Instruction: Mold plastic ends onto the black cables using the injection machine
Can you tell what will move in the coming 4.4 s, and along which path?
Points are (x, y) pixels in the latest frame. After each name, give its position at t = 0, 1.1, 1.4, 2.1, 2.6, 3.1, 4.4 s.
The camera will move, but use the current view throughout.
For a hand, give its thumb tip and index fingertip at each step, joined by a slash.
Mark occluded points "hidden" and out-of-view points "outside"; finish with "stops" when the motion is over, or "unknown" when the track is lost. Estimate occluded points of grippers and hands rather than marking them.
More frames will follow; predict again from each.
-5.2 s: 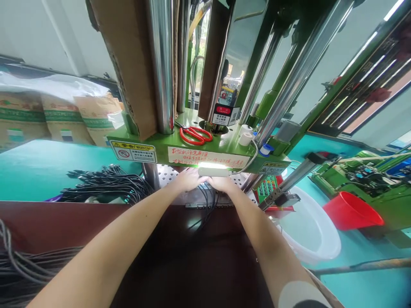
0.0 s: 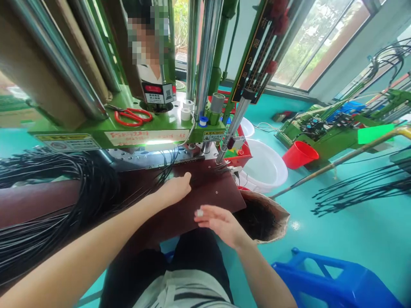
slotted metal fixture bar: (183, 161) (183, 161) (183, 161) (181, 168) (205, 180) (205, 178) (202, 178)
small bunch of black cables with metal plugs: (161, 187) (199, 240) (200, 247) (184, 228) (190, 233) (189, 234) (189, 237)
left hand: (186, 185)/(187, 184) (209, 211)/(210, 220) (208, 203)/(210, 215) (176, 187)/(177, 193) (205, 193)/(199, 197) (207, 193)/(201, 196) (200, 189)/(198, 193)
right hand: (208, 221)/(201, 207) (191, 190)/(174, 185) (183, 216)/(166, 198) (196, 172)/(193, 169) (208, 182)/(205, 191) (209, 184)/(203, 188) (207, 186)/(203, 178)

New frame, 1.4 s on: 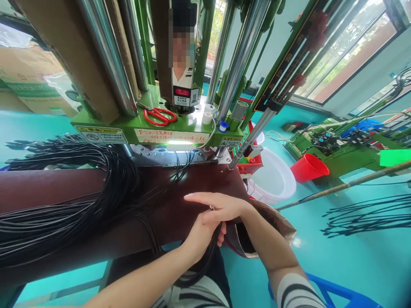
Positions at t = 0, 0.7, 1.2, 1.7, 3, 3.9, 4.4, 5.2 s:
slotted metal fixture bar: (195, 163) (193, 169) (217, 185) (217, 183) (214, 182) (214, 182) (211, 182) (210, 182)
small bunch of black cables with metal plugs: (207, 252) (192, 230) (197, 236) (195, 237) stops
left hand: (223, 210)/(224, 222) (192, 189)/(191, 195) (219, 199)/(212, 202) (220, 199)/(214, 201) (214, 193)/(211, 197) (217, 196)/(208, 199) (217, 198)/(208, 200) (212, 192)/(203, 196)
right hand: (200, 220)/(184, 199) (209, 175)/(206, 172) (222, 188)/(218, 196) (222, 189)/(216, 193) (221, 192)/(216, 183) (221, 192)/(217, 183) (218, 195)/(214, 184) (218, 196)/(214, 185)

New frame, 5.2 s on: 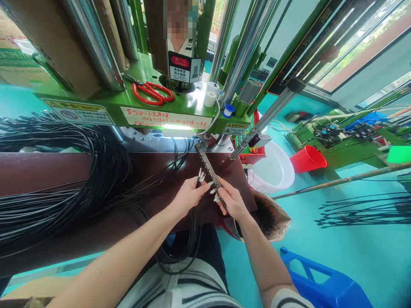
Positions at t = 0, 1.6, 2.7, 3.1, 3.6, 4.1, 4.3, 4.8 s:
slotted metal fixture bar: (210, 172) (208, 178) (206, 178) (203, 181) (218, 176) (200, 155) (183, 156) hidden
small bunch of black cables with metal plugs: (193, 228) (192, 233) (193, 232) (191, 233) (206, 222) (193, 191) hidden hidden
large bundle of black cables with molded ends: (64, 212) (64, 212) (64, 212) (64, 212) (64, 212) (64, 212) (64, 212) outside
right hand: (218, 188)/(214, 176) (221, 189)/(213, 179) (222, 192)/(211, 182) (218, 196)/(209, 184) (230, 192)/(227, 186) (212, 156)/(205, 154) (192, 159)/(185, 156) (47, 227)/outside

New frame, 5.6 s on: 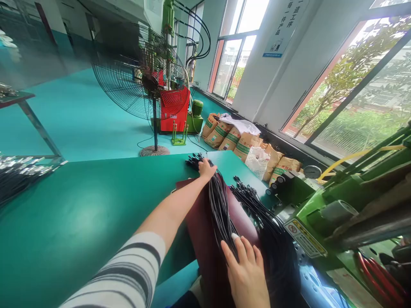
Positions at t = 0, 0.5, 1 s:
large bundle of black cables with molded ends: (220, 205) (223, 204) (226, 222)
left hand: (216, 167)/(209, 161) (219, 173)/(217, 168) outside
right hand: (234, 258)/(223, 243) (233, 256)/(221, 235) (229, 253)/(221, 234)

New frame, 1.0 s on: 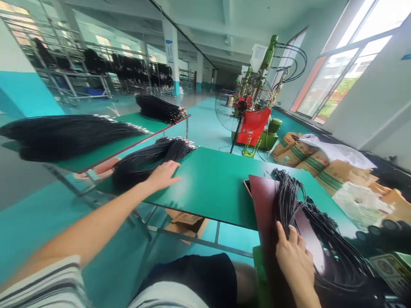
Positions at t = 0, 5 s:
large bundle of black cables with molded ends: (289, 210) (269, 191)
looped bundle of black cables with metal plugs: (153, 161) (151, 152)
left hand: (179, 179)/(181, 168) (133, 156)/(131, 155)

